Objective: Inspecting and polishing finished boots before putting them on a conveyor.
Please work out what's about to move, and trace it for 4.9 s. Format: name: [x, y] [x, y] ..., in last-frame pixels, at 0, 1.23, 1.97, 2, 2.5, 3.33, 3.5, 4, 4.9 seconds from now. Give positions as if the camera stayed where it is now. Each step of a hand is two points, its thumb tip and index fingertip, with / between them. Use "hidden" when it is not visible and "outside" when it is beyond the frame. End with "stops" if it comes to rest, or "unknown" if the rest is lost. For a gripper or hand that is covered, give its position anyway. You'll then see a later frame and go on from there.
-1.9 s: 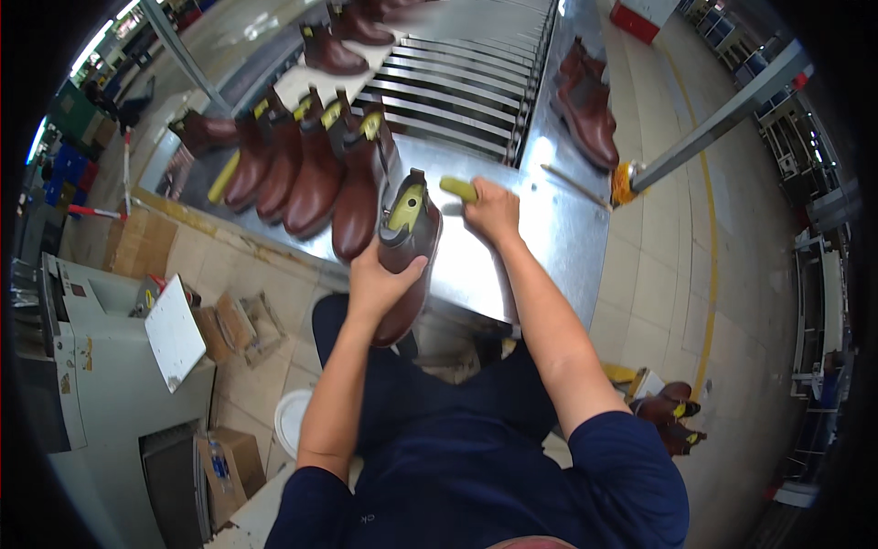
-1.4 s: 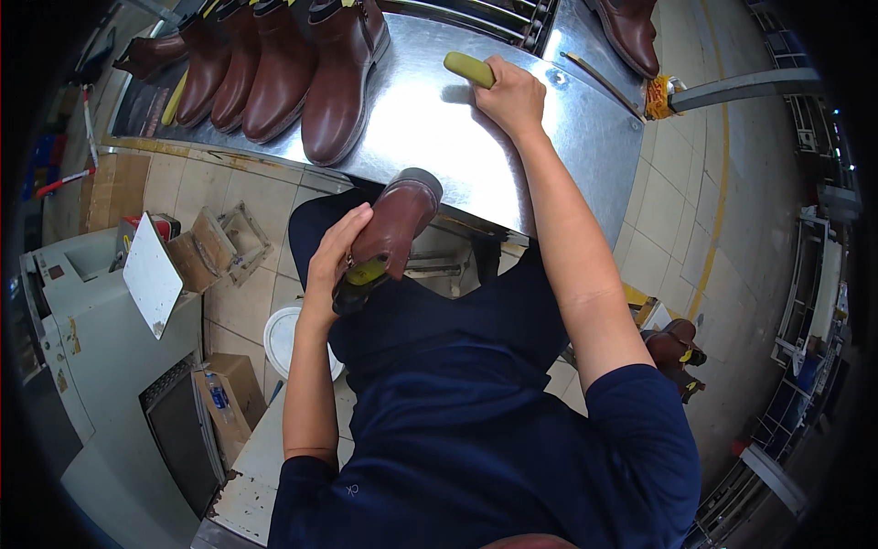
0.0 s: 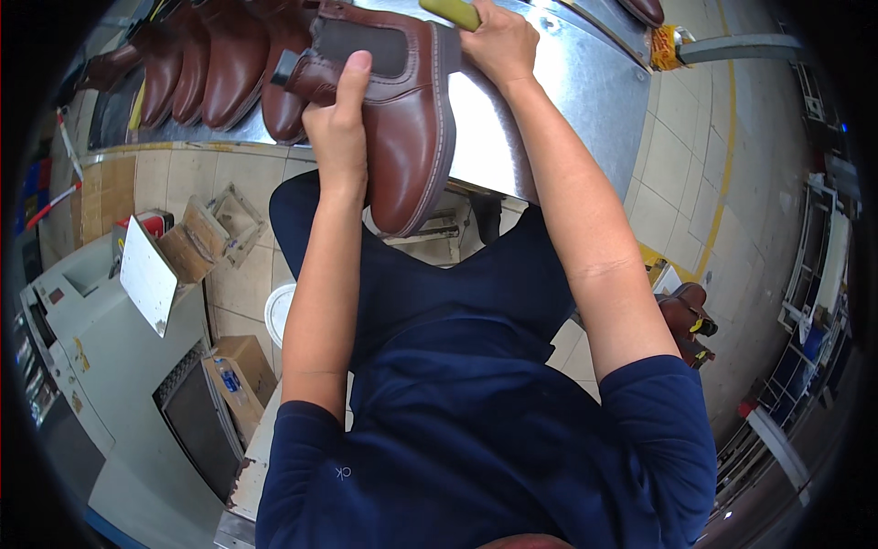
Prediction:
olive-green stick tool: [456, 12] outside outside outside outside outside outside outside [549, 2]
brown leather ankle boot: [391, 110] outside outside outside outside outside outside hidden hidden
brown leather ankle boot: [284, 89] [284, 89] [284, 89] [284, 89] [284, 89] [284, 89] [284, 89] [284, 89] [302, 14]
left hand: [357, 60]/[363, 61] outside outside outside outside outside outside outside [312, 4]/[262, 8]
right hand: [465, 17]/[475, 22] outside outside outside outside outside outside [504, 0]/[505, 1] outside

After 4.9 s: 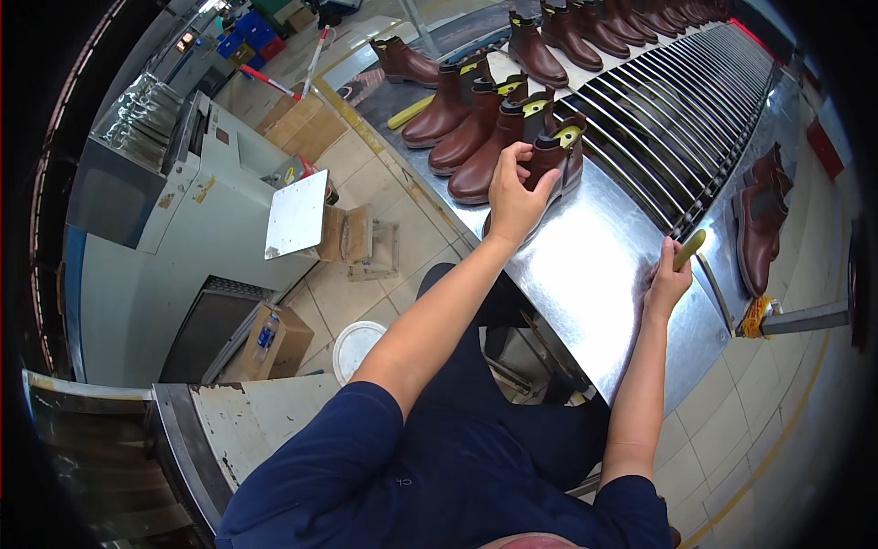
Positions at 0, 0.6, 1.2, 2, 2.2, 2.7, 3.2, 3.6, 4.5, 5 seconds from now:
olive-green stick tool: [686, 253] [686, 251] [622, 226] [582, 207] [589, 222] [601, 235] [625, 222] [615, 208] [667, 345] [636, 238]
brown leather ankle boot: [546, 176] [534, 231] [491, 283] [492, 287] [490, 285] [486, 272] [524, 273] [524, 269] [550, 292] [546, 299]
left hand: [555, 174]/[528, 151] [531, 259]/[515, 216] [492, 315]/[485, 259] [493, 308]/[486, 260] [492, 307]/[485, 259] [486, 282]/[482, 250] [513, 236]/[525, 238] [506, 232]/[521, 238] [526, 305]/[562, 299] [512, 324]/[562, 316]
right hand: [667, 238]/[665, 239] [669, 241]/[667, 244] [614, 202]/[602, 195] [567, 188]/[554, 206] [590, 199]/[569, 211] [603, 205]/[583, 216] [618, 190]/[603, 196] [586, 177]/[582, 190] [666, 320]/[652, 314] [605, 225]/[599, 225]

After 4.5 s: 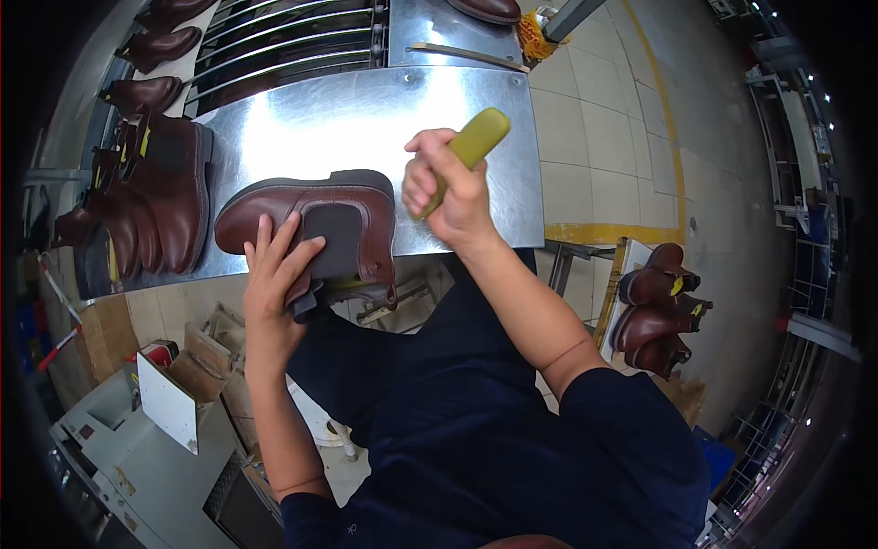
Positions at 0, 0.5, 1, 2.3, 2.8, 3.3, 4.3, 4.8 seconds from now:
olive-green stick tool: [464, 154] [314, 111] [323, 69] [409, 51] [408, 50] [408, 51] [399, 53] [395, 50]
brown leather ankle boot: [318, 236] [317, 243] [319, 239] [316, 176] [315, 173] [318, 177] [317, 179] [309, 184]
left hand: [307, 276]/[322, 238] [325, 295]/[342, 247] [338, 280]/[331, 231] [337, 206]/[302, 147] [338, 203]/[299, 149] [337, 204]/[297, 149] [338, 203]/[294, 154] unknown
right hand: [434, 136]/[416, 146] [273, 141]/[276, 144] [285, 85]/[288, 80] [378, 60]/[380, 65] [377, 60]/[379, 65] [376, 61]/[378, 64] [373, 63]/[373, 66] [370, 59]/[370, 64]

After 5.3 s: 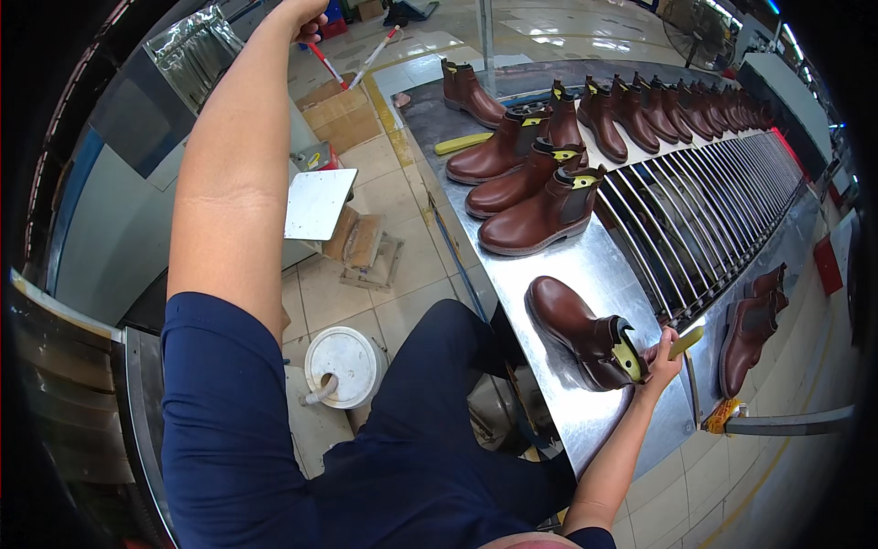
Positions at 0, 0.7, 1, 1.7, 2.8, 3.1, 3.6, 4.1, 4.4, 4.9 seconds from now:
olive-green stick tool: [682, 343] [677, 342] [684, 345] [669, 328] [596, 134] [670, 145] [709, 432] [678, 447] [657, 508] [630, 446]
brown leather ankle boot: [583, 336] [583, 336] [583, 336] [583, 336] [583, 336] [583, 336] [583, 336] [591, 344] [555, 357] [516, 343]
brown leather ankle boot: [564, 121] [564, 121] [564, 121] [564, 121] [562, 122] [614, 129] [692, 398] [665, 429] stops
left hand: [317, 8]/outside [301, 13]/outside [309, 13]/outside [495, 137]/[485, 126] [516, 160]/[496, 140] [505, 148]/[488, 139] [500, 144]/[487, 125] [579, 364]/[610, 312] [557, 379]/[568, 341] [520, 371]/[528, 333]
right hand: [668, 332]/[664, 329] [665, 329]/[660, 327] [666, 330]/[661, 328] [677, 312]/[682, 305] [578, 137]/[594, 129] [643, 149]/[664, 141] [694, 408]/[715, 416] [677, 425]/[700, 437] [669, 483]/[685, 482] [629, 421]/[636, 416]

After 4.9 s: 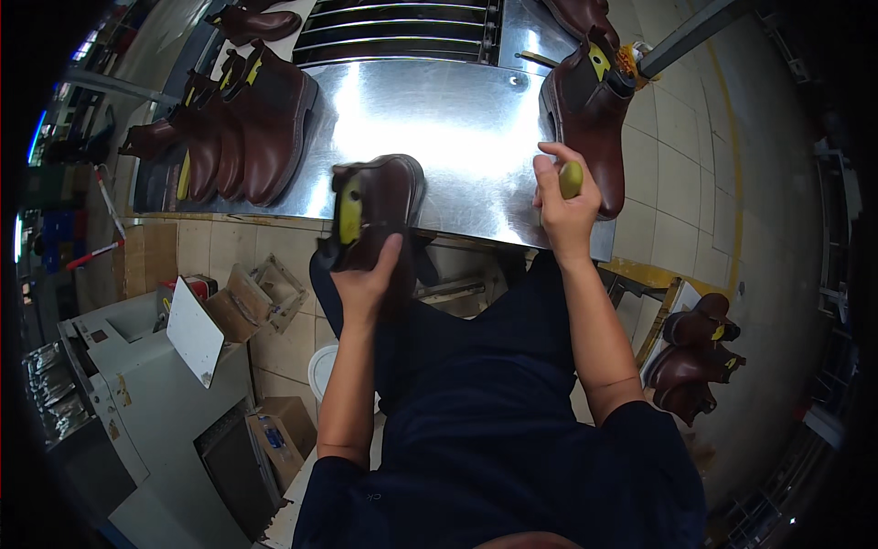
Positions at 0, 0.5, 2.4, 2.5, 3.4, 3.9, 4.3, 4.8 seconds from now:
olive-green stick tool: [571, 180] [541, 163] [509, 107] [494, 97] [461, 69] [462, 81] [474, 72] [466, 84]
brown leather ankle boot: [375, 226] [364, 244] [412, 233] [410, 233] outside outside outside outside
left hand: [397, 243]/[364, 212] [365, 257]/[343, 228] [419, 257]/[440, 220] [422, 255]/[434, 213] outside outside outside [245, 159]/[198, 151]
right hand: [538, 162]/[540, 150] [512, 169]/[521, 157] [482, 116]/[493, 105] [470, 106]/[479, 96] [438, 66]/[439, 60] [438, 80]/[438, 78] stops

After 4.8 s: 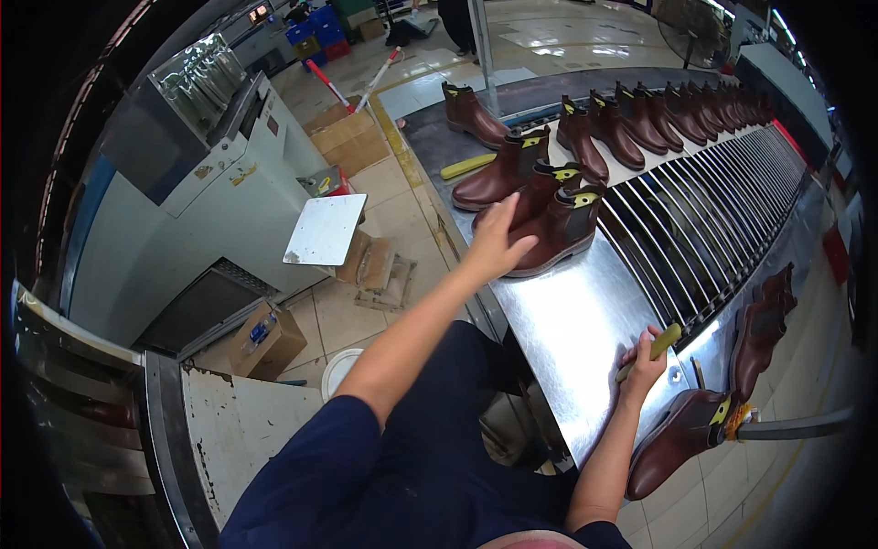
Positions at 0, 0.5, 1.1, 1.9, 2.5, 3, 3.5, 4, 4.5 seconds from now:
olive-green stick tool: [656, 347] [660, 352] [654, 359] [613, 150] [609, 153] [682, 360] [632, 374] [638, 381] [653, 402]
brown leather ankle boot: [580, 141] [580, 141] [580, 141] [580, 141] [595, 145] [659, 340] [646, 333] [651, 349] [650, 389]
left hand: [527, 237]/[513, 191] [377, 44]/[327, 17] [521, 176]/[494, 146] [538, 178]/[508, 160] [536, 176]/[508, 160] [537, 174]/[509, 162] [517, 168]/[490, 150] [552, 234]/[542, 192] [574, 238]/[549, 209]
right hand: [646, 332]/[648, 327] [648, 332]/[649, 328] [676, 346]/[678, 330] [599, 149]/[612, 142] [593, 154]/[609, 147] [664, 339]/[689, 343] [623, 336]/[654, 344] [634, 349]/[655, 361] [649, 378]/[676, 396]

